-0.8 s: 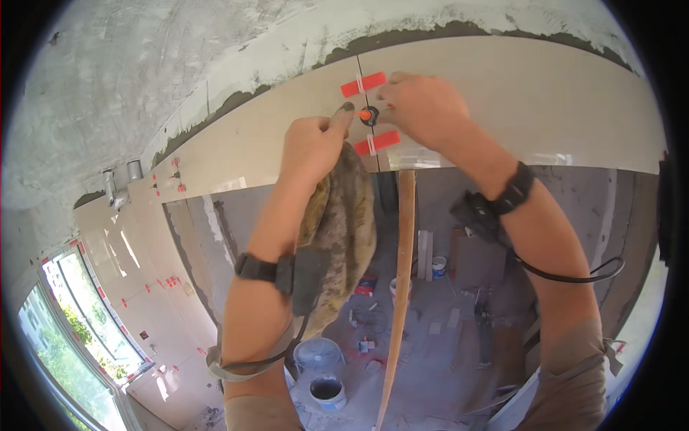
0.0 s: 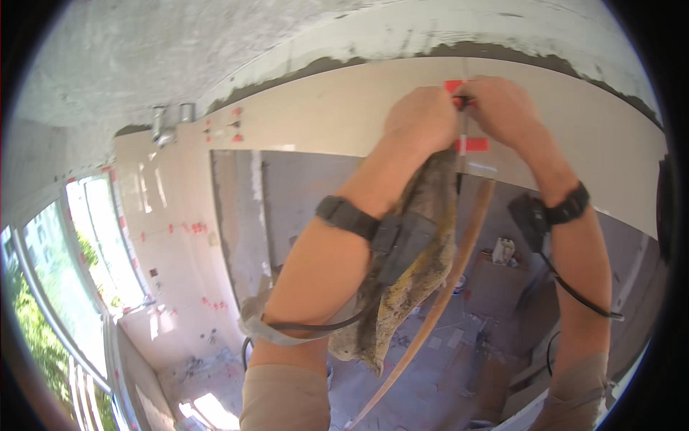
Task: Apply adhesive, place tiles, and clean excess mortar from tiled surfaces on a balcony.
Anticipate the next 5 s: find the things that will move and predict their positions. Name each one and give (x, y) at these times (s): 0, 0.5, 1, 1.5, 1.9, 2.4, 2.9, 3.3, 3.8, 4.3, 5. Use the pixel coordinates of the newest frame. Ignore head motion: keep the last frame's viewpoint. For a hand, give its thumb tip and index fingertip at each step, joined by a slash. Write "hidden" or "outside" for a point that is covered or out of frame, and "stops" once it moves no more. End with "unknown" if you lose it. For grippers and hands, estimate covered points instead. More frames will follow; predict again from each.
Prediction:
dirty brown rag: (409, 259) (355, 354) (311, 400) (200, 418) (201, 386) (192, 387) (194, 346) (196, 281) (211, 243) (219, 180) (231, 192)
black and orange tile leveler: (461, 102) (411, 249) (440, 380) (373, 409) (336, 395) (324, 407) (262, 323) hidden hidden hidden hidden
left hand: (440, 106)/(430, 111) (384, 255)/(386, 261) (269, 368)/(272, 369) (176, 380)/(179, 387) (159, 358)/(164, 363) (164, 360)/(169, 366) (165, 324)/(168, 327) (176, 254)/(180, 255) (210, 207)/(212, 208) (225, 122)/(229, 133) (230, 124)/(234, 127)
right hand: (470, 103)/(464, 95) (437, 261)/(433, 239) (437, 369)/(428, 367) (371, 394)/(362, 404) (331, 374)/(327, 382) (324, 391)/(325, 395) (285, 325)/(286, 335) (288, 276)/(287, 281) (262, 207)/(260, 200) (238, 127)/(240, 121) (243, 122)/(240, 120)

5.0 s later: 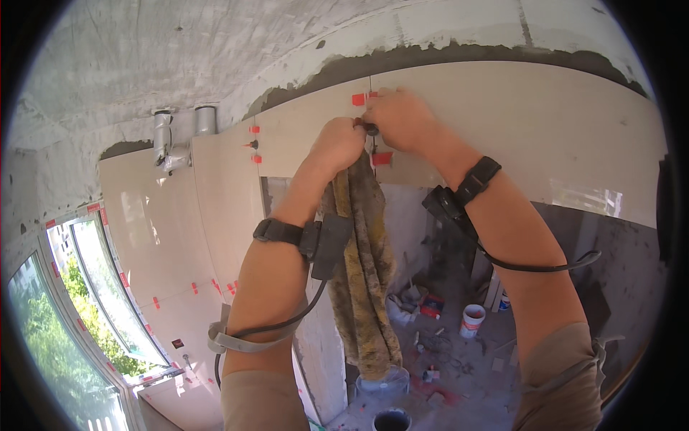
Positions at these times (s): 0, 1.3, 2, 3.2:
dirty brown rag: (364, 264) (363, 303) (336, 222) (358, 214)
left hand: (356, 125)/(357, 133) (347, 213)/(351, 225) (333, 147)/(322, 139) (360, 121)/(348, 117)
right hand: (386, 124)/(375, 120) (394, 261)/(380, 261) (594, 237)/(592, 227) (573, 275)/(571, 266)

